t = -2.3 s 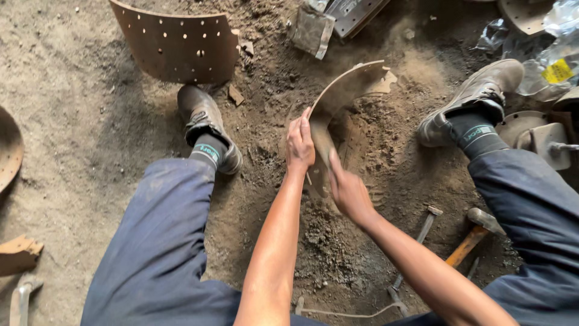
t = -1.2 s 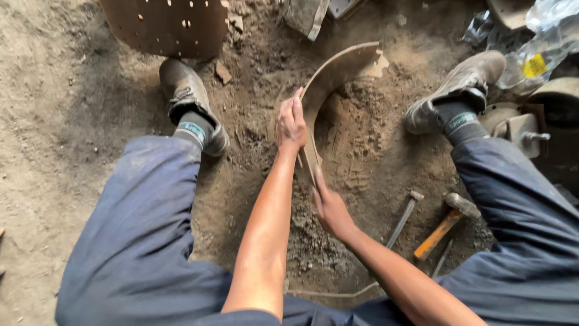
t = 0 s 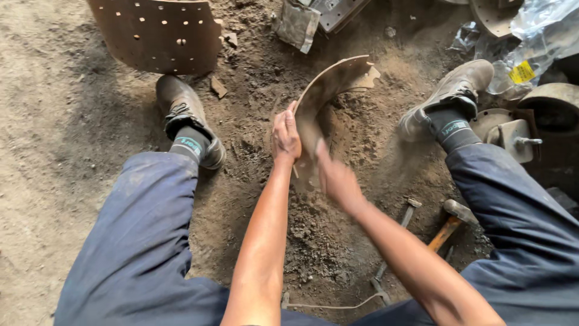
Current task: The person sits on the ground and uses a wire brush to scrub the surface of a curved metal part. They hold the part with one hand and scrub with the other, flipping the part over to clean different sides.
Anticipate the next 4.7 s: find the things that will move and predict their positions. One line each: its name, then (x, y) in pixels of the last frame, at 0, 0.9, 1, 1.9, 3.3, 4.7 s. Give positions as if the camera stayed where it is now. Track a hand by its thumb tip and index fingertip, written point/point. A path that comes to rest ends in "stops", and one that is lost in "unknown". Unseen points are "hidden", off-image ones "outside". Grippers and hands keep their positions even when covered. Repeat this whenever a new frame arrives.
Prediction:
curved rusty metal brake shoe: (315, 97) (311, 99) (314, 97) (314, 98) (308, 110) (304, 113)
wire brush: (314, 140) (314, 167) (326, 127) (350, 118) (360, 108) (351, 110)
left hand: (287, 112)/(293, 102) (286, 110)/(292, 102) (287, 113)/(294, 105) (295, 121)/(290, 109) (283, 122)/(288, 108) (279, 122)/(284, 107)
right hand: (322, 163)/(324, 139) (326, 196)/(321, 167) (331, 158)/(332, 131) (359, 144)/(360, 118) (384, 114)/(359, 103) (377, 119)/(353, 110)

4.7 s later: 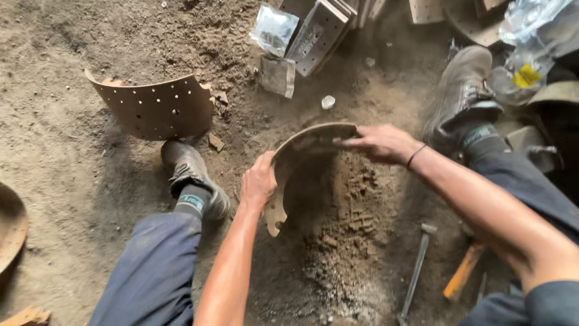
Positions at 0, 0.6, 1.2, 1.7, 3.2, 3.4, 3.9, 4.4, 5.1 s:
wire brush: (337, 142) (359, 137) (388, 141) (389, 145) (400, 146) (394, 152) (390, 142) (391, 139) (328, 147)
right hand: (366, 146)/(338, 143) (393, 147)/(360, 134) (421, 153)/(386, 138) (420, 161)/(392, 142) (439, 164)/(406, 145) (424, 173)/(400, 151) (425, 157)/(395, 139) (427, 155)/(394, 137) (370, 151)/(335, 147)

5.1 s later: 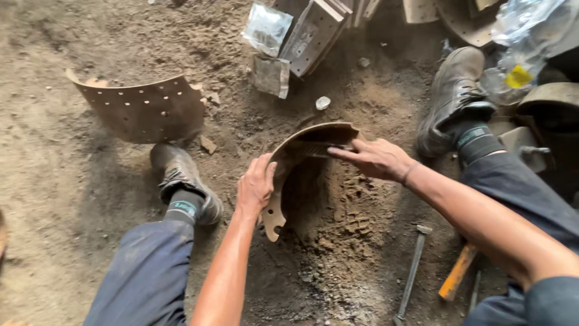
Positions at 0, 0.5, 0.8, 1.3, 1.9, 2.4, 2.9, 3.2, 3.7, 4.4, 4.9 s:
curved rusty metal brake shoe: (291, 152) (292, 152) (296, 154) (295, 147) (308, 151) (304, 146) (296, 148) (294, 146) (278, 147) (270, 152) (270, 159)
wire brush: (327, 150) (328, 152) (359, 142) (359, 135) (342, 172) (307, 178) (309, 172) (304, 181) (293, 177) (285, 171) (290, 162)
left hand: (273, 162)/(270, 153) (278, 161)/(277, 152) (277, 163)/(276, 155) (275, 155)/(277, 149) (292, 169)/(293, 155) (279, 158)/(283, 148) (274, 155)/(280, 145) (273, 155)/(279, 144) (263, 176)/(262, 171) (256, 181)/(256, 165) (256, 183)/(256, 166)
right hand: (369, 156)/(335, 151) (366, 160)/(333, 151) (394, 150)/(359, 139) (399, 153)/(367, 137) (336, 189)/(344, 167) (299, 188)/(322, 162) (300, 188)/(314, 159) (306, 213)/(306, 184) (299, 202)/(297, 171) (290, 199)/(285, 173) (293, 186)/(290, 159)

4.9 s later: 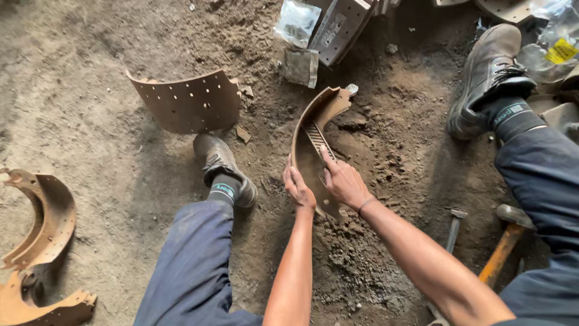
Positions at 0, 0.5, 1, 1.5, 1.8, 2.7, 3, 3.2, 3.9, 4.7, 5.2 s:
curved rusty metal brake shoe: (303, 145) (304, 143) (305, 144) (305, 142) (304, 148) (305, 147) (305, 146) (302, 143) (306, 138) (308, 145) (312, 136)
wire brush: (321, 147) (319, 159) (327, 186) (328, 177) (330, 195) (332, 139) (337, 205) (334, 195) (325, 148) (328, 123) (316, 155)
left hand: (291, 167)/(290, 153) (292, 167)/(291, 155) (293, 166)/(292, 153) (294, 166)/(292, 153) (294, 166)/(292, 153) (293, 167)/(291, 155) (293, 166)/(290, 153) (290, 165)/(288, 153) (294, 163)/(293, 152) (279, 162)/(296, 145) (275, 161)/(298, 145)
right hand: (325, 169)/(321, 145) (328, 183)/(320, 154) (350, 204)/(329, 183) (352, 192)/(334, 173) (345, 202)/(336, 197) (347, 157)/(332, 141) (369, 226)/(342, 201) (358, 206)/(335, 190) (336, 166)/(327, 146) (323, 133)/(311, 138) (316, 152)/(301, 161)

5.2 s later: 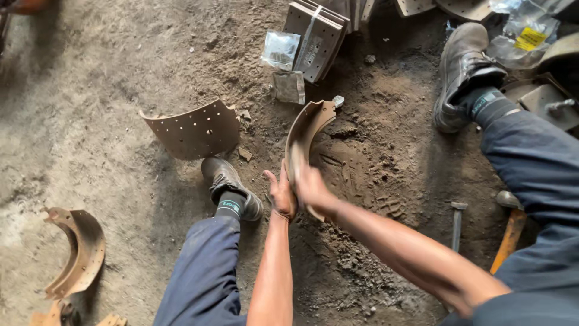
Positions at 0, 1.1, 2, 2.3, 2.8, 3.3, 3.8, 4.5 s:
wire brush: (301, 165) (337, 212) (348, 216) (319, 184) (347, 204) (333, 214) (344, 225) (328, 210)
left hand: (264, 174)/(286, 158) (284, 168)/(279, 157) (284, 161)/(277, 151) (284, 160)/(279, 152) (285, 163)/(281, 153) (283, 163)/(279, 153) (280, 162)/(278, 153) (277, 161)/(277, 151)
right hand: (300, 162)/(290, 172) (360, 223)/(333, 210) (372, 231)/(349, 218) (342, 206)/(322, 189) (377, 223)/(351, 203) (351, 234)/(331, 213) (364, 249)/(345, 226) (345, 233)/(331, 210)

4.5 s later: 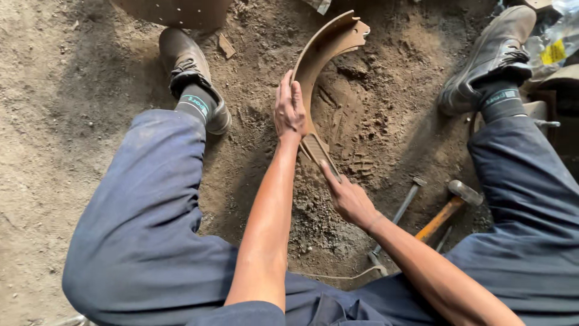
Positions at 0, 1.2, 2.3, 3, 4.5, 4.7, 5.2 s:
curved rusty metal brake shoe: (306, 72) (305, 78) (306, 80) stops
wire brush: (322, 159) (334, 181) (321, 153) (318, 102) (328, 85) (320, 153) (320, 140)
left hand: (293, 83)/(289, 69) (288, 87)/(290, 76) (284, 94)/(289, 83) (288, 93)/(292, 81) stops
right hand: (332, 187)/(326, 160) (348, 204)/(335, 180) (328, 171)/(317, 147) (322, 128)/(316, 104) (327, 114)/(325, 88) (332, 161)/(315, 132) (330, 152)/(319, 128)

